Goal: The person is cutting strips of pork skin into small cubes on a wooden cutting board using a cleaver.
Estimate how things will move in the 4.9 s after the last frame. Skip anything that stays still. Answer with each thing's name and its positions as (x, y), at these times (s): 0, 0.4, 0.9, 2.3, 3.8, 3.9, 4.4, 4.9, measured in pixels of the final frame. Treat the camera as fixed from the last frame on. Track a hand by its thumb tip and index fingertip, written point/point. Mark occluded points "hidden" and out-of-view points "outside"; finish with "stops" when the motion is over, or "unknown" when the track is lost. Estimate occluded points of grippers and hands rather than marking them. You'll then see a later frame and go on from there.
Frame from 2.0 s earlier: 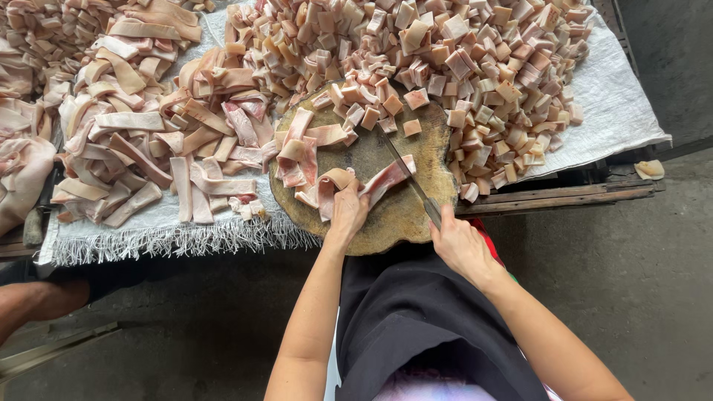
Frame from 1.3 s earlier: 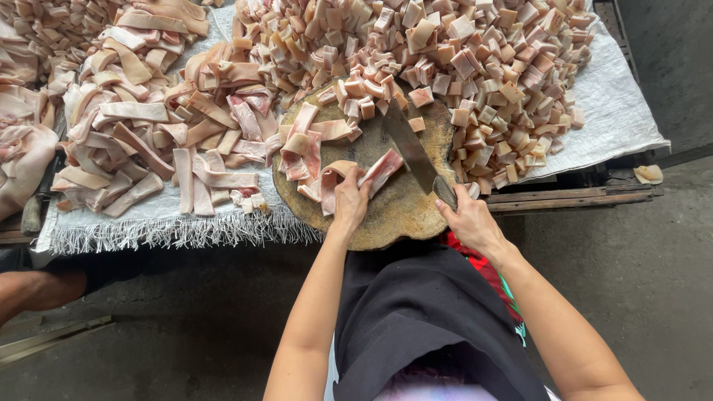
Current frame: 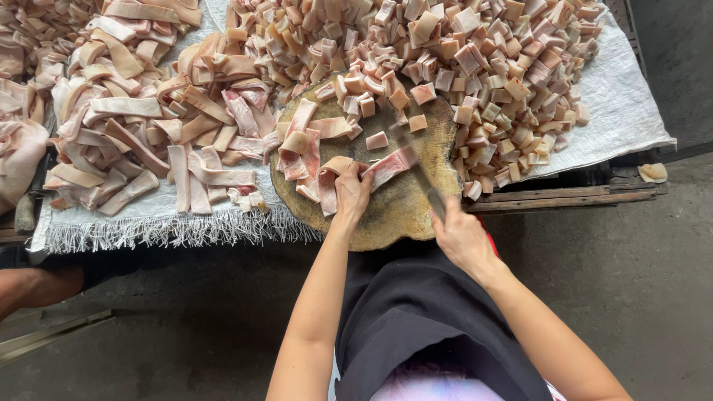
steel cleaver: (417, 167) (416, 155) (384, 130) (404, 118) (407, 144) (404, 135) (389, 156) (404, 187)
pink pork skin strip: (385, 169) (363, 177) (367, 176) (388, 160) (382, 168) (388, 160) stops
left hand: (370, 171)/(367, 168) (349, 180)/(347, 176) (353, 177)/(350, 171) (376, 161)/(376, 157) (376, 177)/(378, 158) (392, 168)/(378, 154) (386, 170)/(377, 157) (376, 166)/(375, 156)
right hand: (433, 212)/(447, 203) (441, 213)/(452, 202) (418, 175)/(431, 174) (436, 197)/(445, 184) (432, 203)/(442, 198) (430, 199)/(440, 188) (415, 203)/(430, 195) (433, 240)/(447, 232)

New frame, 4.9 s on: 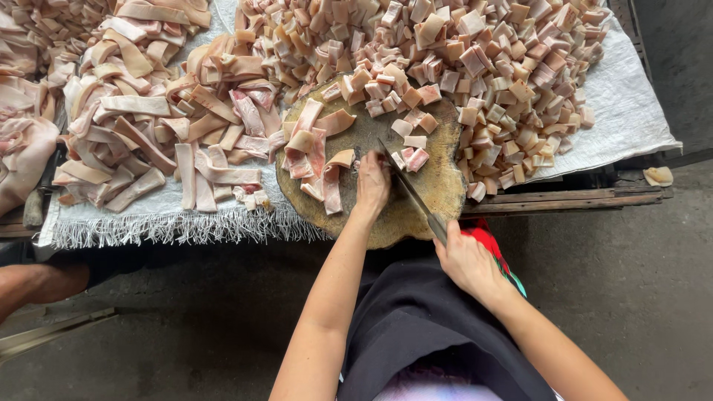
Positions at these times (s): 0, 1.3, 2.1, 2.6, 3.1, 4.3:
steel cleaver: (409, 187) (414, 166) (418, 153) (402, 163) (416, 157) (401, 163)
pork skin strip with a curled tan end: (332, 180) (344, 175) (378, 171) (384, 172) (379, 173) (381, 180)
left hand: (381, 167)/(380, 157) (341, 162)/(345, 173) (370, 178)/(362, 158) (365, 182)/(361, 170) (363, 187)/(352, 182) (365, 180)/(360, 175)
right hand: (438, 240)/(452, 233) (445, 216)/(455, 209) (445, 209)/(456, 202) (429, 214)/(446, 205) (442, 211)/(448, 212) (425, 212)/(443, 206)

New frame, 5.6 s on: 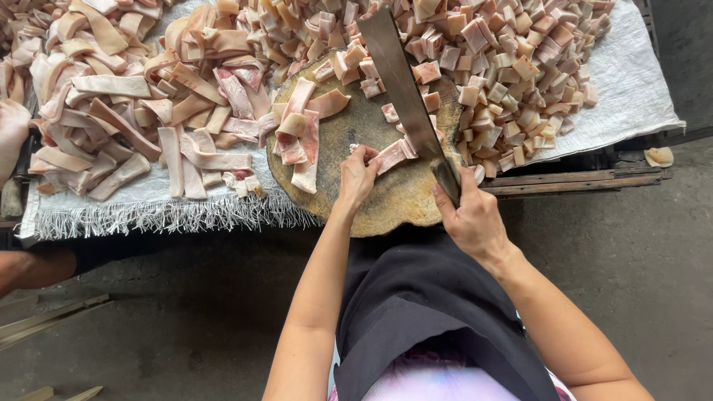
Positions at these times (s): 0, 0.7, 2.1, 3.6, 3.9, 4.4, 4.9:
steel cleaver: (405, 95) (397, 98) (425, 141) (408, 85) (397, 144) (390, 103) (402, 128)
tan pork skin strip with white underside: (328, 105) (328, 105) (313, 75) (383, 168) (378, 169) (382, 162) (381, 161)
left hand: (378, 160)/(375, 156) (381, 158)/(379, 154) (309, 75)/(311, 75) (366, 172)/(360, 168) (364, 173)/(358, 169) (369, 165)/(365, 160) (372, 162)/(368, 156)
right hand: (438, 190)/(448, 178) (431, 196)/(442, 188) (451, 197)/(466, 193) (440, 184)/(451, 171) (428, 200)/(444, 194) (426, 192)/(438, 181) (433, 193)/(445, 188)

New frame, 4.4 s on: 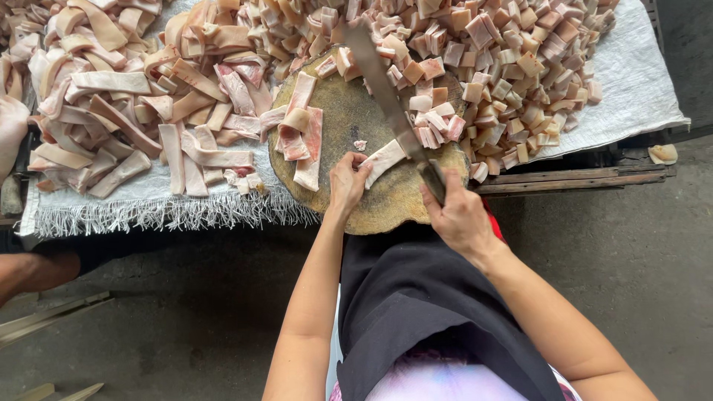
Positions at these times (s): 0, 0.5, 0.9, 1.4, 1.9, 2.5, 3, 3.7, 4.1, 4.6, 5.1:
steel cleaver: (390, 102) (403, 127) (392, 152) (386, 93) (385, 142) (475, 103) (422, 87) (381, 32) (429, 79) (401, 61) (396, 49)
bunch of pork skin cubes: (436, 119) (436, 119) (436, 119) (436, 119) (436, 119) (428, 109) (374, 22) (330, 9) (340, 16) (339, 9) (331, 13)
left hand: (369, 164)/(365, 160) (372, 161)/(368, 156) (376, 160)/(371, 157) (363, 157)/(364, 147) (386, 174)/(382, 164) (458, 154)/(422, 113) (370, 71)/(379, 33) (318, 43)/outside (373, 71)/(401, 58) (333, 34)/(341, 32) (298, 96)/(300, 72)
right hand: (427, 192)/(439, 181) (434, 193)/(447, 188) (416, 203)/(433, 195) (426, 192)/(438, 186) (418, 197)/(431, 195) (477, 174)/(495, 157) (421, 132)/(438, 127) (409, 101)/(415, 96) (444, 141)/(453, 137) (418, 119)/(433, 114) (416, 112)/(425, 113)

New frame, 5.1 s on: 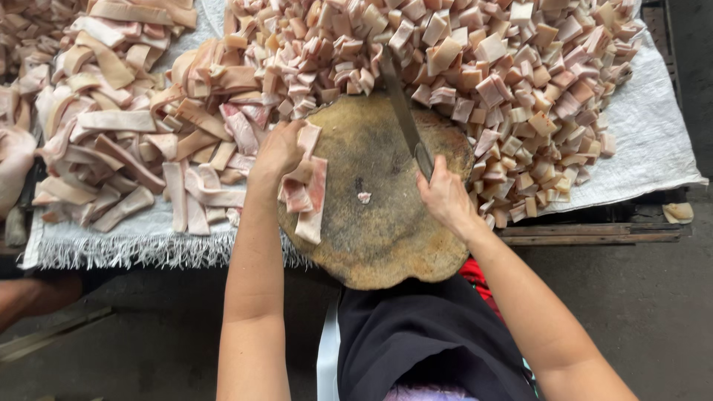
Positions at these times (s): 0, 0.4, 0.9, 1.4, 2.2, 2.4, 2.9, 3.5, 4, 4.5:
steel cleaver: (403, 109) (424, 151) (451, 168) (434, 142) (443, 141) (420, 179) (435, 141) (429, 163) (415, 179) (402, 169)
pork skin strip with red meaty underside: (296, 186) (292, 181) (405, 198) (399, 202) (400, 203) (400, 206) (400, 202) (399, 205) (394, 207) (403, 204)
left hand: (301, 147)/(304, 122) (295, 170)/(297, 154) (380, 203)/(375, 192) (374, 207)/(368, 200) (369, 211)/(364, 205) (370, 212)/(366, 205) (375, 206)/(372, 202) (381, 205)/(377, 202) (381, 205)/(377, 202) (393, 204)/(389, 204)
right hand: (422, 174)/(432, 173) (445, 216)/(455, 212) (463, 242)/(475, 228) (459, 250)/(474, 234) (465, 241)/(480, 224) (442, 241)/(459, 233) (460, 242)/(474, 225) (452, 241)/(461, 233) (442, 246)/(457, 242) (430, 244)/(446, 236)

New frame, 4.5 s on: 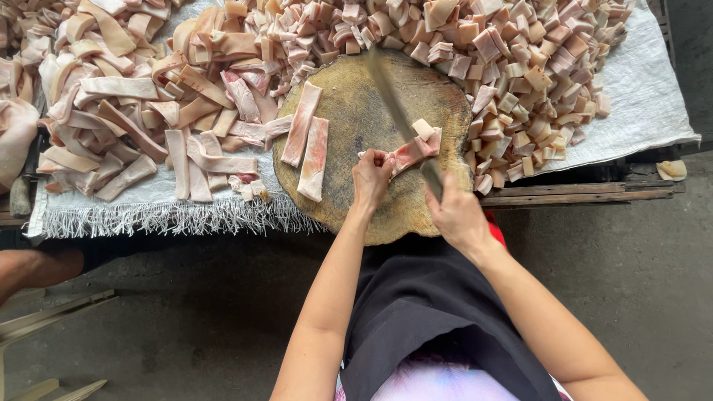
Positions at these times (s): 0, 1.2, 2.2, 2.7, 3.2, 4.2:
steel cleaver: (399, 114) (416, 105) (434, 108) (420, 69) (425, 102) (421, 69)
wide red-and-white pork skin strip: (314, 158) (314, 158) (392, 155) (387, 157) (381, 159) (388, 157)
left hand: (391, 159)/(387, 161) (355, 159)/(353, 150) (370, 165)/(362, 157) (361, 166)/(355, 162) (356, 165)/(352, 160) (370, 161)/(365, 158)
right hand: (426, 187)/(442, 180) (441, 188)/(450, 180) (452, 176)/(466, 173) (444, 168)/(455, 160) (450, 171)/(460, 171) (442, 164)/(455, 153)

